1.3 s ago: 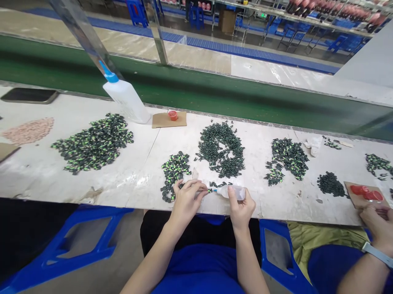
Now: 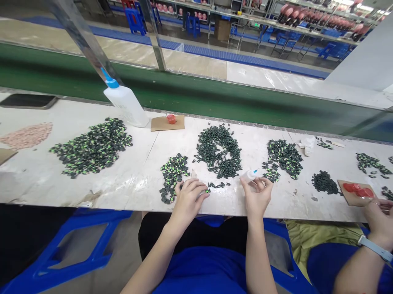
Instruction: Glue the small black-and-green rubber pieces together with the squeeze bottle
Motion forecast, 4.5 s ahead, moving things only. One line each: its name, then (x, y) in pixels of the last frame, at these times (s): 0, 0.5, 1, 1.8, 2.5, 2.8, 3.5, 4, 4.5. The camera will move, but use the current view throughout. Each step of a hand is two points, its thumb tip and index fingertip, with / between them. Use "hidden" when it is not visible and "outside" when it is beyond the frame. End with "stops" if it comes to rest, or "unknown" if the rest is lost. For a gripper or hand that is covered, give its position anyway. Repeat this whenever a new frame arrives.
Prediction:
black-and-green rubber piece: (208, 190) (207, 190) (207, 190) (199, 185) (206, 187) (206, 190) (211, 194) (228, 194) hidden
tiny dark rubber piece: hidden hidden (221, 187) (214, 184) (208, 186) (208, 189) (212, 194) (229, 194) hidden
left hand: (206, 192)/(208, 192) (203, 190)/(208, 191) (204, 190)/(208, 188) (196, 185)/(199, 183) (202, 189)/(208, 186) (202, 190)/(209, 189) (205, 194)/(214, 194) (204, 195)/(211, 185) (184, 176)/(188, 175)
right hand: (243, 179)/(260, 181) (231, 190)/(219, 180) (223, 188)/(221, 190) (215, 184)/(211, 184) (210, 188)/(208, 185) (208, 192)/(207, 190) (212, 197)/(212, 196) (232, 195)/(231, 194) (253, 180)/(261, 174)

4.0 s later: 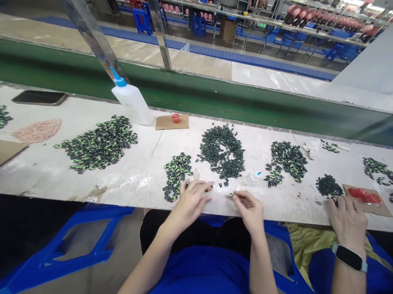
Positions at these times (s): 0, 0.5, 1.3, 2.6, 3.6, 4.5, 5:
small squeeze glue bottle with blue tip: (254, 177) (254, 177) (253, 191) (232, 192) (250, 178) stops
black-and-green rubber piece: hidden hidden (207, 193) (210, 190) (210, 190) (199, 187) (208, 190)
left hand: (207, 195)/(214, 185) (187, 175)/(192, 174) (204, 193)/(208, 195) (206, 189)/(208, 190) (206, 191)/(210, 190) (194, 188)/(199, 186) (202, 191)/(209, 189)
right hand: (234, 196)/(234, 195) (256, 182)/(264, 175) (248, 191)/(250, 187) (227, 190)/(228, 196) (243, 180)/(259, 180) (215, 186)/(207, 186) (213, 190)/(210, 188)

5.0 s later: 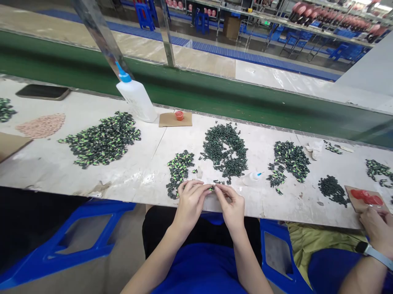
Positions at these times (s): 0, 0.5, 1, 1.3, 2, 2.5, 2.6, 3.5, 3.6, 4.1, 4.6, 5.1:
small squeeze glue bottle with blue tip: (254, 177) (254, 177) (254, 177) (254, 177) (254, 178) (255, 190) (254, 192) (235, 193) (235, 193) (243, 192) (254, 179) (255, 177)
black-and-green rubber piece: (211, 189) (214, 192) (217, 195) (221, 201) hidden hidden hidden hidden hidden hidden hidden hidden
tiny dark rubber piece: (214, 187) (215, 191) (218, 195) (222, 201) hidden hidden hidden hidden hidden hidden hidden hidden
left hand: (206, 189)/(212, 187) (207, 190)/(214, 192) (207, 194)/(218, 195) (214, 199)/(224, 199) (195, 171)/(199, 173) (211, 189)/(213, 188) (211, 190)/(213, 188) (210, 188)/(212, 186) (210, 188)/(212, 186) (209, 189)/(212, 186) (212, 179)/(215, 181) (213, 180)/(215, 182)
right hand: (216, 189)/(213, 186) (215, 196)/(214, 195) (216, 198)/(218, 189) (220, 202)/(220, 193) (246, 181)/(254, 178) (246, 192)/(250, 190) (249, 192)/(249, 190) (232, 189)/(235, 201) (232, 189)/(235, 202) (243, 189)/(241, 194) (248, 179)/(264, 174) (236, 190)/(240, 184)

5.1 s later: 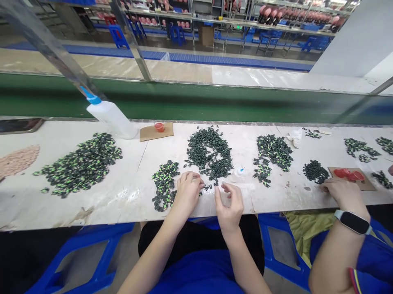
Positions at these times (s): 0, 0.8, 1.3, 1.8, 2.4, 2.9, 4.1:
black-and-green rubber piece: (200, 193) (195, 189) (200, 189) (205, 193) (207, 205) (211, 215) hidden
tiny dark rubber piece: (216, 185) (202, 186) (201, 188) (206, 192) (207, 205) (212, 216) hidden
left hand: (200, 183)/(202, 185) (189, 189)/(194, 189) (197, 192)/(201, 190) (202, 195)/(205, 192) (204, 209)/(208, 204) (206, 221)/(210, 220) (176, 173)/(181, 174)
right hand: (220, 188)/(223, 182) (204, 184)/(203, 186) (202, 189)/(202, 190) (207, 197)/(206, 195) (209, 209)/(207, 201) (213, 221)/(218, 217) (233, 179)/(241, 173)

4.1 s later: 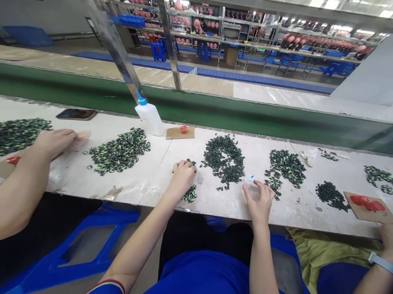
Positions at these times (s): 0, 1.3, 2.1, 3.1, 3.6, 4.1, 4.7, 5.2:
small squeeze glue bottle with blue tip: (249, 181) (229, 197) (228, 197) (250, 185) stops
left hand: (192, 172)/(196, 174) (206, 190)/(208, 190) (205, 190)/(208, 192) (206, 191)/(208, 190) (201, 163)/(201, 166) (214, 187)/(219, 191) (206, 193)/(212, 193) (210, 193)/(216, 195)
right hand: (244, 186)/(251, 182) (226, 194)/(227, 200) (225, 194)/(227, 203) (242, 185)/(255, 183) (251, 189)/(274, 186) (217, 191)/(218, 188) (217, 191)/(217, 192) (217, 195)/(216, 196)

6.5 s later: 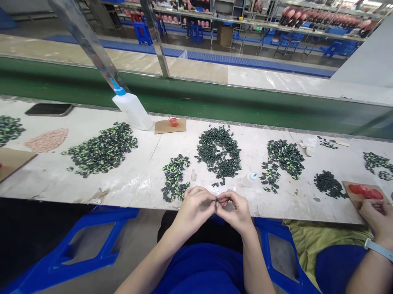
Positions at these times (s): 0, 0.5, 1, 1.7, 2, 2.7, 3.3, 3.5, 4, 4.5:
small squeeze glue bottle with blue tip: (251, 179) (251, 179) (251, 179) (250, 184) (246, 188) (228, 193) (227, 192) (227, 192) (231, 193) (247, 176)
black-and-green rubber piece: (216, 200) (225, 199) hidden hidden hidden hidden hidden hidden hidden hidden
black-and-green rubber piece: hidden hidden hidden (190, 164) (207, 191) stops
tiny dark rubber piece: (217, 200) (226, 200) hidden hidden hidden hidden hidden hidden hidden hidden
left hand: (214, 203)/(217, 203) (213, 198)/(214, 190) (179, 162)/(185, 161) (188, 167)/(191, 169) (203, 191)/(208, 192) (204, 189)/(207, 187) (206, 189)/(207, 190) stops
right hand: (217, 203)/(216, 200) (228, 202)/(227, 201) (264, 186)/(270, 178) (241, 186)/(250, 183) (239, 192)/(245, 188) (226, 189)/(228, 197) (226, 188)/(228, 198) (225, 188)/(228, 199) (230, 189)/(231, 198) (240, 179)/(256, 179)

